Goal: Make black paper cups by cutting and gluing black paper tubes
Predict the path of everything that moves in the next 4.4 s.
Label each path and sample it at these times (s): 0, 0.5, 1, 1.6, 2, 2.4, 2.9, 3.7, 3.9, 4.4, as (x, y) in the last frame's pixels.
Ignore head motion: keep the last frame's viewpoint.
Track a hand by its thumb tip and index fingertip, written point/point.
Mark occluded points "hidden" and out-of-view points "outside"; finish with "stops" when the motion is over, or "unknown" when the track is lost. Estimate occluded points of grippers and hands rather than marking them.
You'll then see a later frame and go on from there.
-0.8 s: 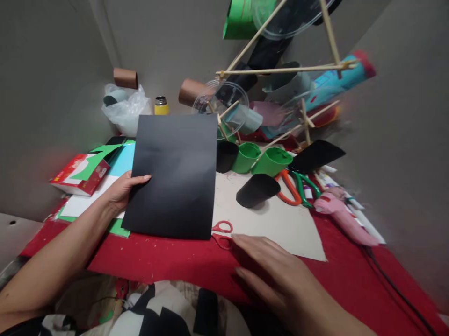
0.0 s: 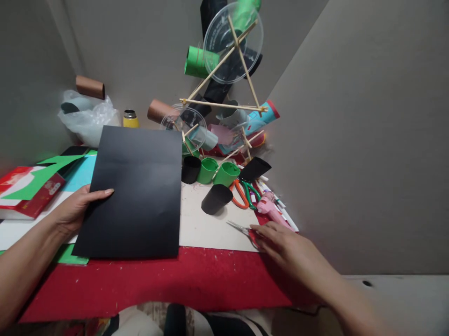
large black paper sheet: (135, 192) (131, 196) (127, 198) (125, 208) (128, 207) (126, 205) (136, 221) (162, 234) stops
black paper tube: (217, 199) (220, 196) (269, 183) (261, 181) (262, 183) (257, 193) stops
left hand: (120, 196)/(119, 190) (117, 195)/(116, 190) (111, 197)/(111, 186) (115, 201)/(115, 196) (117, 204)/(115, 196) (114, 203)/(113, 195) (108, 210)/(120, 198) (136, 200)/(140, 198) (141, 202)/(142, 198) (139, 203)/(141, 199)
right hand: (258, 236)/(248, 233) (228, 207)/(222, 208) (271, 185)/(272, 193) (268, 186)/(272, 173) (266, 190)/(268, 172) (263, 199)/(264, 180) (189, 192)/(178, 191) (188, 205)/(186, 202) stops

